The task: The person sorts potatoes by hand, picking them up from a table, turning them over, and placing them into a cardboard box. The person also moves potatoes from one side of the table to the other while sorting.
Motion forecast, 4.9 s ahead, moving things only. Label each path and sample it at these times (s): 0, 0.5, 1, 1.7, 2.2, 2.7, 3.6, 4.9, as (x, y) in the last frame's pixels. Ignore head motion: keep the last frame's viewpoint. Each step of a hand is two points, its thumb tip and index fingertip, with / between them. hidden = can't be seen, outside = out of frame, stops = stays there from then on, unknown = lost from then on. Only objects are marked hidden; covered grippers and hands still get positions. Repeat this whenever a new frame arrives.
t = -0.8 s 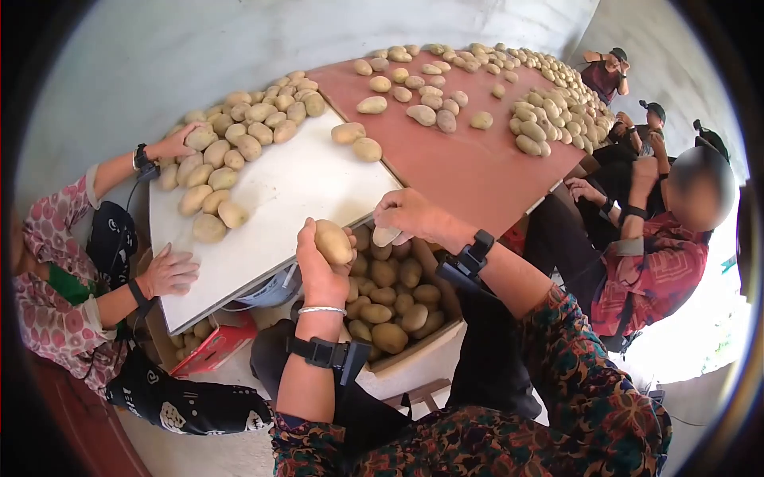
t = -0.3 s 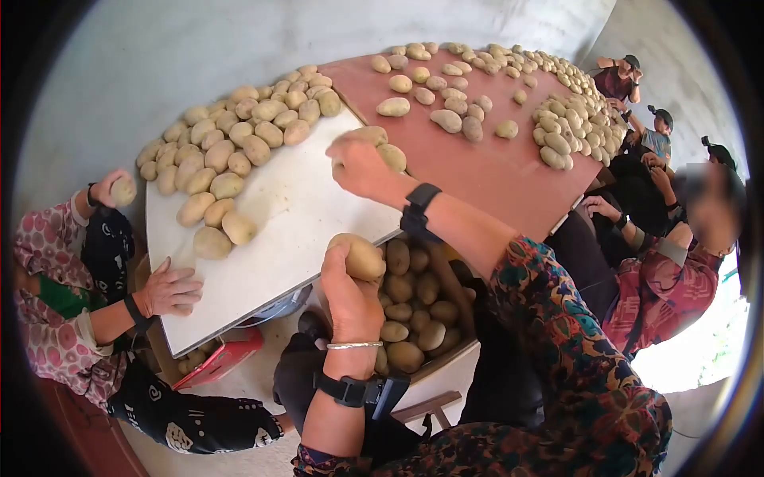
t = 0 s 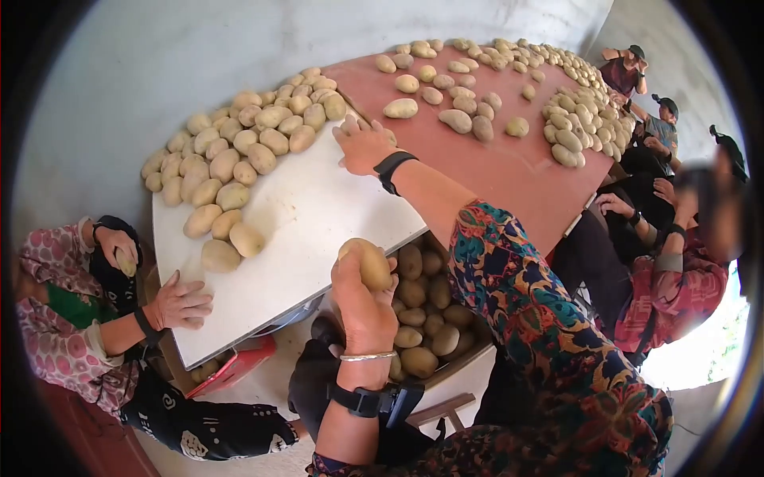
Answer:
large oval tan potato: (365, 262) (375, 262) (374, 243) (349, 161) (355, 166) (339, 156) (343, 167) (343, 167)
small pale potato: (347, 157) (347, 131) stops
left hand: (354, 248)/(363, 246) (382, 253)/(356, 243) (385, 245)/(347, 240) (350, 168)/(317, 166) (355, 173)/(331, 163) (336, 162)/(313, 156) (377, 306)/(368, 294) (338, 236)/(361, 225)
right hand: (347, 157)/(342, 136) (425, 261)/(425, 236) (511, 187)/(510, 169) (518, 190)/(515, 182) (536, 195)/(535, 184) (541, 191)/(537, 184) (518, 199)/(508, 194) (429, 311)/(427, 305)

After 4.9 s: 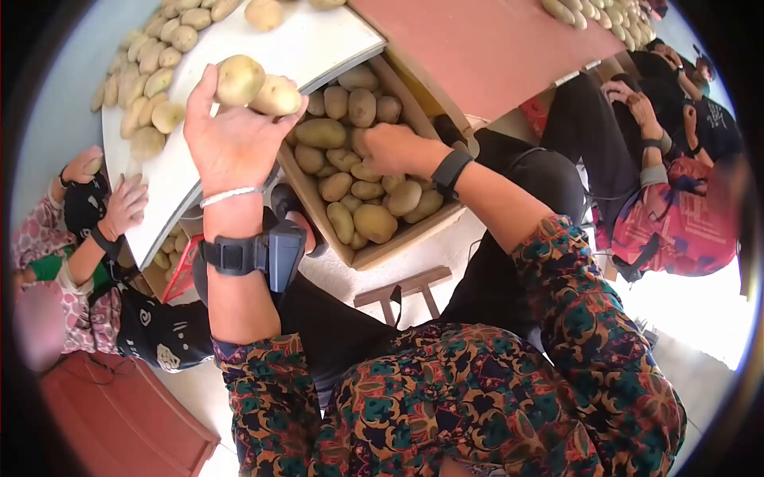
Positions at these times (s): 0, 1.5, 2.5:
round yellowish potato: (239, 80) (192, 92) (248, 60)
oval pale yellow potato: (275, 95) (226, 99) (289, 68)
brown blotchy potato: (363, 142) (281, 25) (281, 25)
left hand: (205, 71)/(252, 57) (155, 94)/(195, 75) (210, 50)/(262, 38)
right hand: (377, 161)/(378, 155) (310, 56)/(306, 41) (288, 80)/(296, 54)

